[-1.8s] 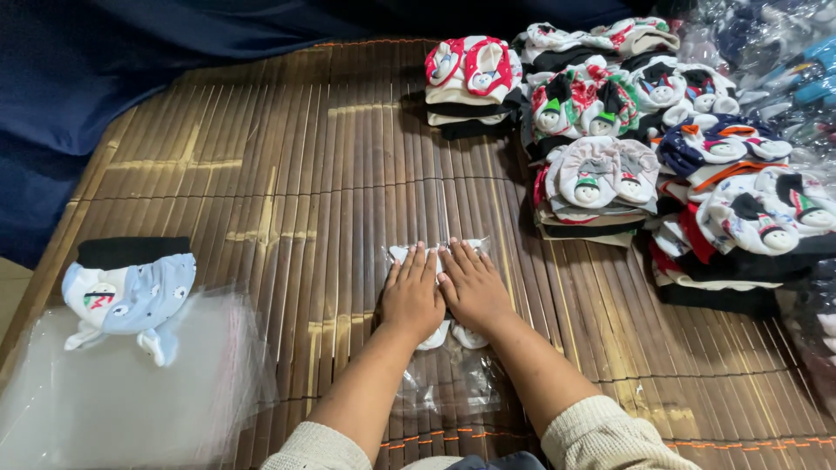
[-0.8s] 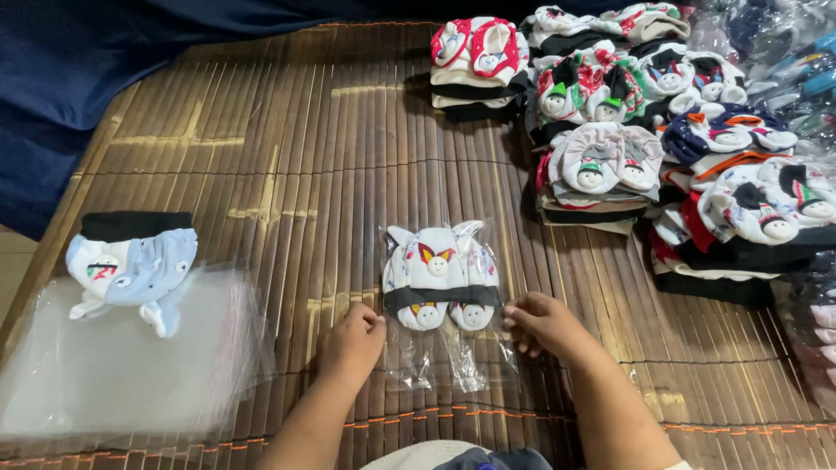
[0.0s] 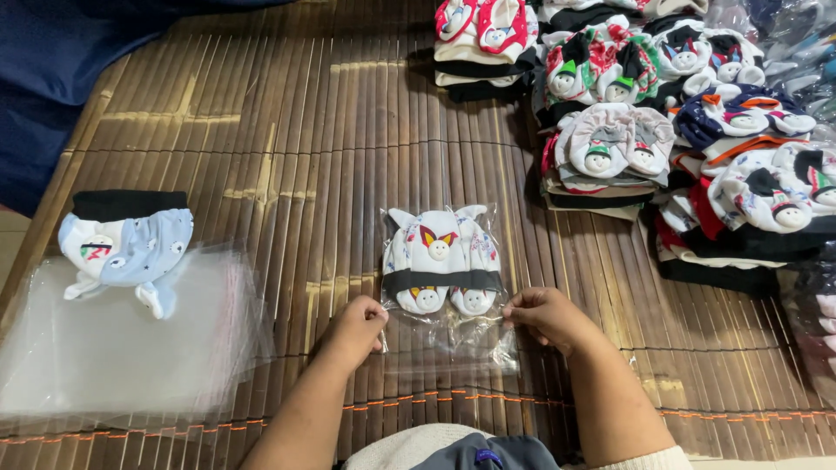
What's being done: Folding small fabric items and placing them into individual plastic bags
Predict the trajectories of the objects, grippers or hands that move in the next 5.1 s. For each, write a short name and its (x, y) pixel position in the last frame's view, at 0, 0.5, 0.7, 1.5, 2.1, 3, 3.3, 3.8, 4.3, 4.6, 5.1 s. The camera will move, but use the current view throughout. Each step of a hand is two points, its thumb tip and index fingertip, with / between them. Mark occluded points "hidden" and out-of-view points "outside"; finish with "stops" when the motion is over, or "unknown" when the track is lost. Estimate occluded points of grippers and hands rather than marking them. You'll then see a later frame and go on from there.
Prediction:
bagged white baby hat and booties set with black band: (441, 265) (442, 265) (442, 263) (445, 245) (443, 263) (444, 269) stops
left hand: (385, 320)/(386, 318) (391, 321)/(390, 317) (386, 312)/(387, 309) (379, 289)/(383, 288) (388, 319)/(390, 310) (384, 302)/(379, 307) (380, 271)/(374, 269) (453, 254)/(441, 215) (452, 254)/(441, 220) stops
right hand: (509, 313)/(509, 313) (508, 312)/(507, 308) (511, 307)/(510, 301) (518, 291)/(520, 287) (506, 307)/(508, 307) (513, 315)/(515, 319) (514, 281)/(522, 274) (451, 258)/(456, 220) (450, 256)/(453, 223) stops

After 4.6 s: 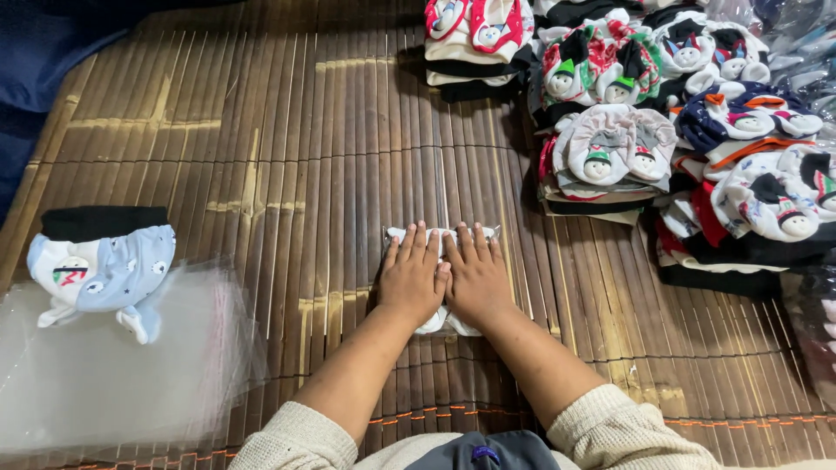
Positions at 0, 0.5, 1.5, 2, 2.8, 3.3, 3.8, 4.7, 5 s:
bagged white baby hat and booties set with black band: (443, 281) (443, 281) (443, 281) (443, 281) (443, 281) (436, 288) (434, 294) (301, 173) (202, 142)
left hand: (446, 266)/(435, 233) (446, 268)/(433, 234) (436, 264)/(436, 226) (434, 271)/(431, 234) (424, 270)/(412, 236) (347, 290)/(348, 286) (371, 328)/(389, 322) (251, 186)/(242, 163) (149, 153)/(139, 132)
right hand: (448, 269)/(447, 235) (446, 269)/(448, 236) (444, 263)/(441, 231) (441, 266)/(441, 238) (453, 275)/(458, 239) (434, 365)/(412, 305) (439, 355)/(421, 307) (453, 363)/(444, 306) (455, 367)/(446, 307)

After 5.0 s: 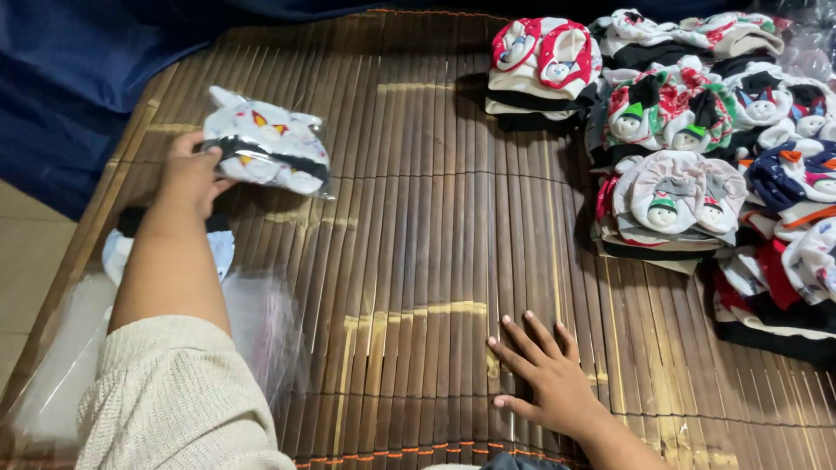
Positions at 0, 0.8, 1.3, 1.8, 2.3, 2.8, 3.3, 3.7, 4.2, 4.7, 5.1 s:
bagged white baby hat and booties set with black band: (265, 146) (259, 151) (242, 161) stops
pale pink baby hat with ears and gray band: hidden hidden hidden hidden hidden (669, 196) (636, 165) (477, 262) (475, 305) (471, 313) (471, 313)
pale pink bootie with green-hatted snowman: (665, 195) (665, 195) (665, 195) (665, 195) (665, 195) (665, 185) (635, 168) (469, 270) (463, 320) (457, 322) (371, 281)
pale pink bootie with red-hatted snowman: (717, 197) (717, 197) (717, 197) (717, 197) (717, 197) (718, 186) (688, 172) (510, 265) (511, 313) (509, 311) (565, 290)
left hand: (216, 152)/(208, 132) (296, 174)/(272, 145) (288, 179)/(267, 150) (356, 169)/(340, 145) (596, 196)/(582, 201) (637, 187)/(610, 192) (587, 180)/(573, 174) (444, 274)/(436, 265) (464, 347)/(456, 309) (452, 358)/(463, 311) (374, 306)/(363, 288)
right hand: (494, 402)/(491, 339) (492, 398)/(492, 335) (492, 404)/(494, 339) (519, 376)/(513, 324) (722, 215)/(735, 211) (709, 195)/(713, 208) (670, 198)/(693, 189) (505, 277)/(517, 268) (514, 341)/(526, 297) (499, 355)/(493, 316) (579, 310)/(572, 286)

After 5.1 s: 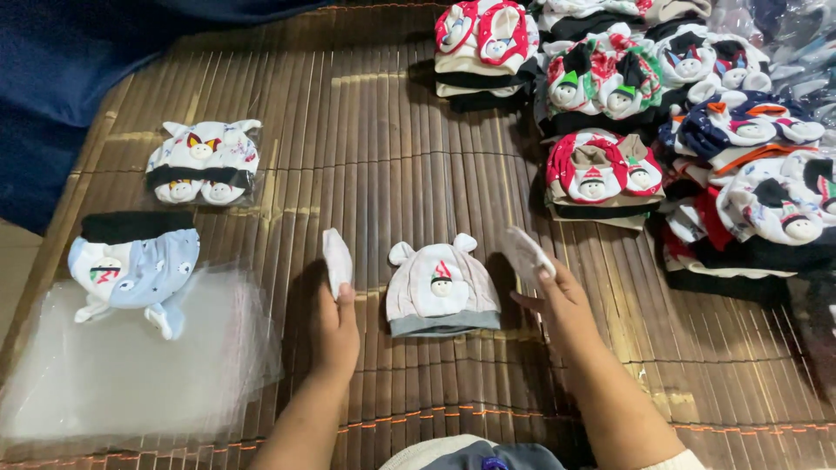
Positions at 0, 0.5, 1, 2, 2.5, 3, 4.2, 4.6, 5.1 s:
pale pink bootie with green-hatted snowman: (337, 262) (357, 280) stops
pale pink bootie with red-hatted snowman: (526, 253) (514, 272) (516, 274) (516, 274) (516, 274) (517, 275) (452, 320) (467, 324) (473, 328)
left hand: (345, 289)/(334, 273) (381, 320)/(362, 283) (377, 291)/(366, 259) (412, 315)/(416, 314) (404, 323)/(407, 327) (431, 323)/(440, 303) (440, 286)/(445, 264) (443, 310)/(450, 293) (439, 322)/(451, 305)
right hand: (542, 272)/(535, 251) (513, 318)/(495, 277) (497, 303)/(492, 270) (486, 323)/(479, 310) (485, 325)/(480, 320) (512, 315)/(506, 285) (453, 372)/(438, 337) (473, 347)/(470, 321) (501, 321)/(491, 307)

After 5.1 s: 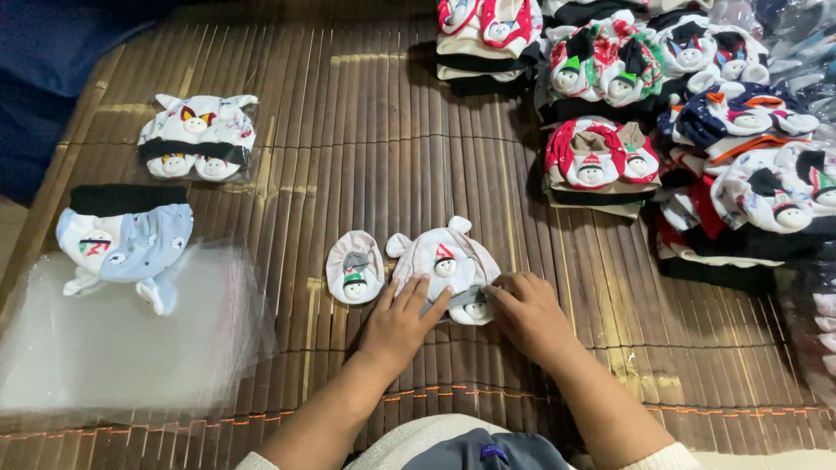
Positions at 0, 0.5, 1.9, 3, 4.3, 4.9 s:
pale pink bootie with green-hatted snowman: (354, 268) (354, 268) (354, 268) (354, 268) (498, 244) (476, 265)
left hand: (436, 304)/(449, 287) (420, 296)/(447, 269) (440, 275)/(439, 233) (376, 301)/(400, 255) (448, 302)/(429, 254) (418, 300)/(428, 266)
right hand: (497, 305)/(488, 290) (497, 306)/(491, 290) (447, 268)/(449, 229) (363, 303)/(373, 244) (504, 277)/(492, 239) (475, 300)/(460, 266)

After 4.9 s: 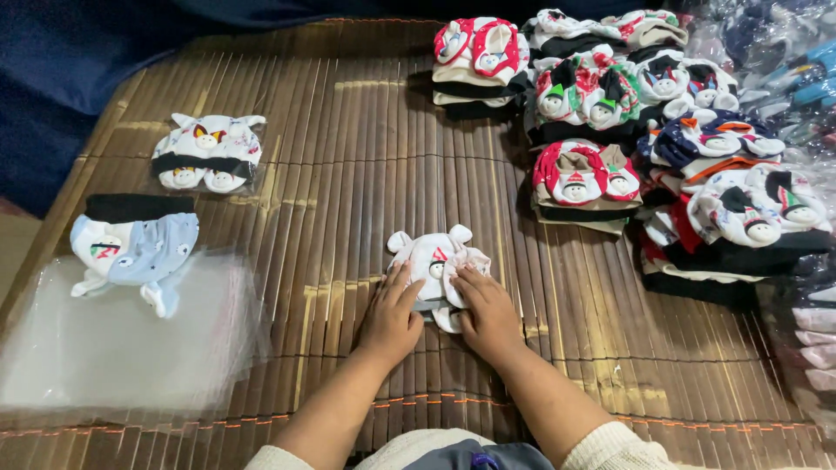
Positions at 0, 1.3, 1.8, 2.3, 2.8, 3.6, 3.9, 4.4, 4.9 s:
pale pink bootie with green-hatted snowman: (468, 277) (421, 317) (420, 322) stops
left hand: (411, 311)/(421, 278) (401, 300)/(405, 299) (404, 304)/(410, 299) (394, 310)/(403, 301) (397, 318)/(404, 313) (394, 265)/(391, 251) (400, 240)/(394, 233) (409, 227)/(402, 221) (411, 223)/(403, 226)
right hand: (466, 311)/(451, 277) (426, 341)/(417, 302) (412, 336)/(413, 312) (424, 340)/(417, 321) (496, 323)/(494, 300) (494, 265)/(491, 256) (470, 243)/(465, 224) (470, 235)/(468, 217) (469, 233)/(476, 225)

